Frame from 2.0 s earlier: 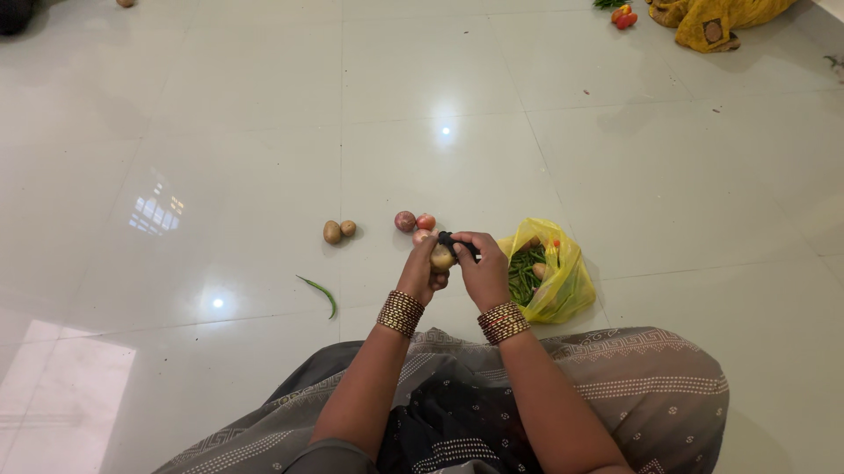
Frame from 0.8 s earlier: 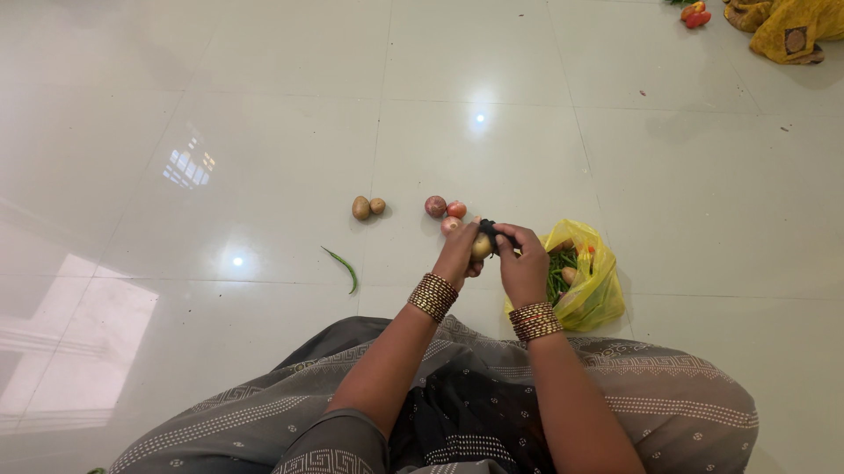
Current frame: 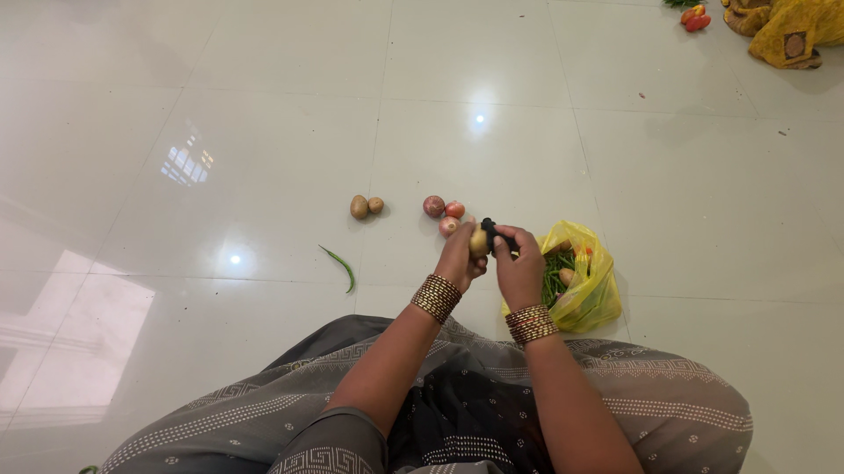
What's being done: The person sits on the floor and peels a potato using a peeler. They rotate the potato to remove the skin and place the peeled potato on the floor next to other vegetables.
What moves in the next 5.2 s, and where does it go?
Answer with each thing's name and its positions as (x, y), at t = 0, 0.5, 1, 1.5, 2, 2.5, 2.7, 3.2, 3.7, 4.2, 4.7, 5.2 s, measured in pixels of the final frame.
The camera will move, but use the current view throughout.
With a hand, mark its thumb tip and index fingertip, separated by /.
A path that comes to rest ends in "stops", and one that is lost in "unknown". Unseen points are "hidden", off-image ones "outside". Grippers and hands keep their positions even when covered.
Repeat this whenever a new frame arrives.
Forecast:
light brown potato: (479, 242) (482, 244) (470, 238) (470, 239) (477, 243) (471, 240) (474, 239) (480, 248) (480, 257) (481, 254) (495, 265) (495, 268)
black peeler: (496, 236) (495, 233) (481, 237) (486, 237) (496, 234) (485, 242) (493, 243) (496, 252) (499, 258) (501, 254) (516, 266) (515, 266)
left hand: (471, 219)/(480, 234) (475, 220)/(481, 237) (465, 212)/(472, 228) (462, 210)/(476, 229) (471, 217)/(483, 238) (458, 224)/(483, 237) (453, 225)/(488, 239) (460, 235)/(482, 250) (461, 262)/(462, 294) (414, 374)/(388, 377) (419, 389)/(404, 390) (485, 398)/(480, 396)
right hand: (498, 238)/(498, 228) (499, 235)/(499, 226) (485, 243)/(485, 233) (486, 243)/(486, 233) (496, 238)/(497, 228) (474, 249)/(487, 232) (473, 250)/(494, 234) (474, 255)/(496, 243) (479, 258)/(495, 252) (487, 249)/(494, 247) (502, 261)/(508, 260) (502, 261)/(507, 258)

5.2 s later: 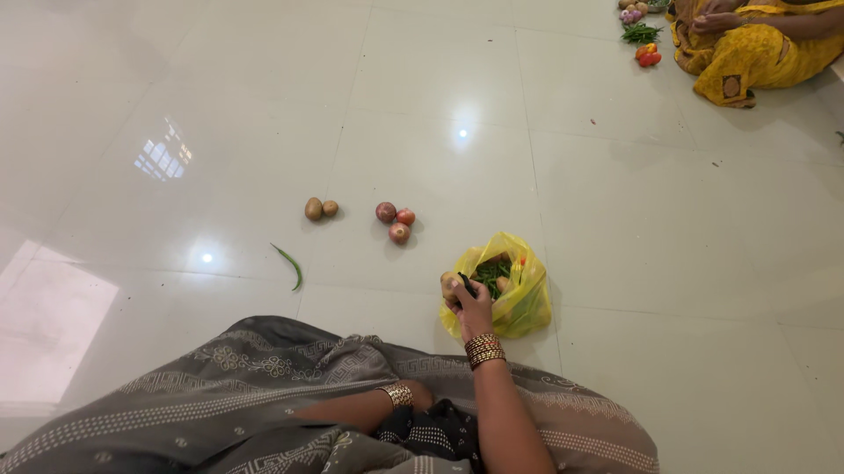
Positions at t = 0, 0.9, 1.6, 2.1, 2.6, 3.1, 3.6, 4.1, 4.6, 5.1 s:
light brown potato: (450, 284) (422, 286) (411, 305) (413, 296) (413, 296) (407, 294) (409, 288) (404, 276) (402, 274) (403, 268)
black peeler: (468, 284) (441, 284) (423, 301) (428, 288) (426, 284) (416, 284) (423, 286) (419, 280) stops
left hand: (433, 408)/(429, 406) (455, 415)/(464, 409) (412, 284)/(417, 303) (408, 275)/(417, 295) (406, 270)/(419, 287) (403, 266)/(414, 286) (404, 261)/(417, 280) (395, 256)/(411, 273) (392, 254)/(407, 270) (389, 252)/(411, 263)
right hand: (456, 279)/(463, 276) (428, 282)/(435, 278) (411, 299)/(424, 288) (426, 290)/(426, 281) (426, 287)/(426, 276) (425, 300)/(419, 275) (428, 296)/(421, 282) (413, 288)/(417, 280) (414, 296)/(415, 272) (415, 287)/(419, 267)

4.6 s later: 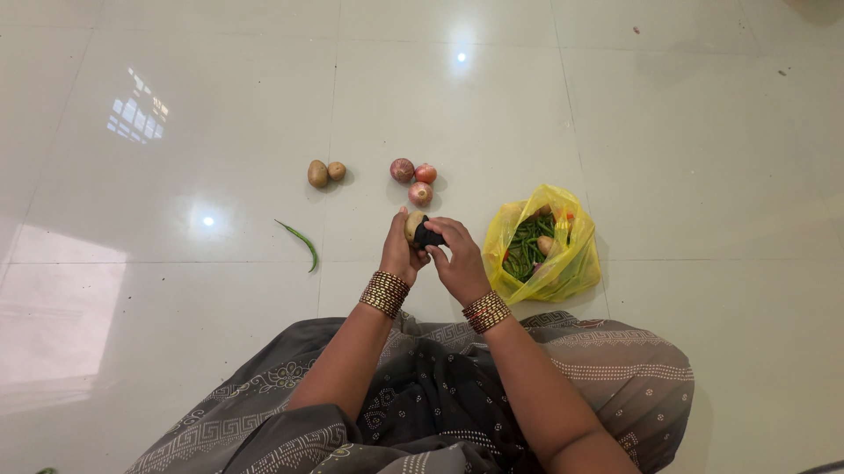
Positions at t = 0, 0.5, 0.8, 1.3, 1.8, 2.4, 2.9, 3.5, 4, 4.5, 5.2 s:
black peeler: (429, 234) (431, 228) (442, 228) (436, 225) (426, 230) (428, 228) (443, 222) (448, 223) (445, 222) (433, 223) (434, 223)
left hand: (402, 207)/(420, 223) (398, 206)/(423, 216) (413, 210)/(431, 228) (410, 210)/(426, 224) (407, 205)/(419, 220) (410, 206)/(421, 221) (411, 206)/(428, 220) (418, 209)/(430, 221) stops
right hand: (430, 249)/(428, 224) (430, 240)/(431, 218) (442, 234)/(438, 216) (442, 234)/(435, 217) (430, 240)/(426, 223) (431, 239)/(428, 225) (443, 229)/(442, 215) (447, 228)/(445, 213) (446, 228)/(444, 214) (434, 234)/(432, 221) (434, 235)/(433, 220)

